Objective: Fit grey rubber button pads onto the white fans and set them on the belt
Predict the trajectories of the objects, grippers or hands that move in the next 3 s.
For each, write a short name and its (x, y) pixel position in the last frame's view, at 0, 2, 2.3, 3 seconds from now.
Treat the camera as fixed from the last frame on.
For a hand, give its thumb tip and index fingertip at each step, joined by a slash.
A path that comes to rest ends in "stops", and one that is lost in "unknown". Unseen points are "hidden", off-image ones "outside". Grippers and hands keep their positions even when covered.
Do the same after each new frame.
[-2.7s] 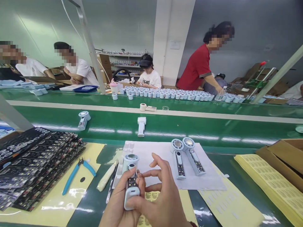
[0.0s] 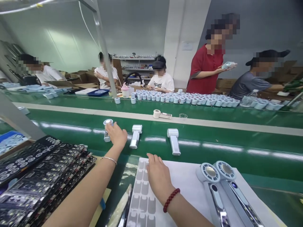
pale blue-white handheld fan: (108, 129) outside outside outside
left hand: (125, 127)/(118, 122) (151, 204)/(153, 209) unknown
right hand: (153, 167)/(147, 156) outside outside/(177, 219) outside

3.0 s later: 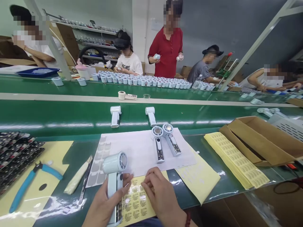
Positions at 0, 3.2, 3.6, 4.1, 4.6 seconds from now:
pale blue-white handheld fan: (115, 184) (115, 113) stops
pale blue-white handheld fan: (159, 143) (65, 183) (89, 178) (86, 182) (96, 186)
left hand: (129, 183)/(125, 175) (73, 176)/(79, 168) (97, 162)/(97, 162) (95, 164)/(95, 165) (104, 167)/(106, 165)
right hand: (145, 184)/(145, 188) (99, 136)/(105, 129) (90, 201)/(106, 167) (93, 195)/(107, 166) (94, 203)/(117, 154)

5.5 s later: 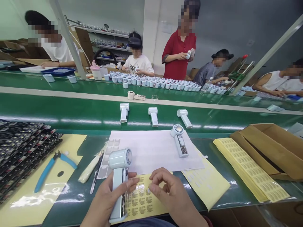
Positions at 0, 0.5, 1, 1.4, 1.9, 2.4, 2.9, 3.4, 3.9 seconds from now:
pale blue-white handheld fan: (119, 182) (119, 181) (120, 181) (116, 173) (108, 159) (103, 112) (119, 111) stops
pale blue-white handheld fan: (180, 140) (180, 140) (180, 140) (180, 140) (180, 140) (180, 140) (180, 140) (176, 135) (119, 163)
left hand: (137, 178)/(131, 173) (135, 178)/(130, 175) (137, 178)/(130, 177) (115, 161)/(121, 158) (113, 156)/(119, 151) (112, 122)/(110, 119) (142, 116)/(141, 114) (182, 137)/(180, 141) (121, 151)/(130, 151)
right hand: (150, 183)/(152, 189) (150, 187)/(153, 193) (150, 186)/(153, 193) (124, 192)/(129, 193) (120, 181)/(120, 182) (122, 152)/(122, 143) (116, 146)/(115, 139) (115, 142)/(114, 138) (121, 125)/(121, 124)

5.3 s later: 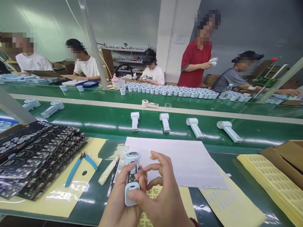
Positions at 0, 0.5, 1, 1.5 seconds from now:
pale blue-white handheld fan: (132, 179) (142, 185) (143, 184) (139, 170)
left hand: (135, 165)/(137, 166) (154, 186)/(152, 184) (149, 173)/(150, 175) (137, 158)/(142, 155)
right hand: (135, 191)/(146, 157) (167, 210)/(169, 215) (159, 199)/(164, 207) (144, 188)/(146, 190)

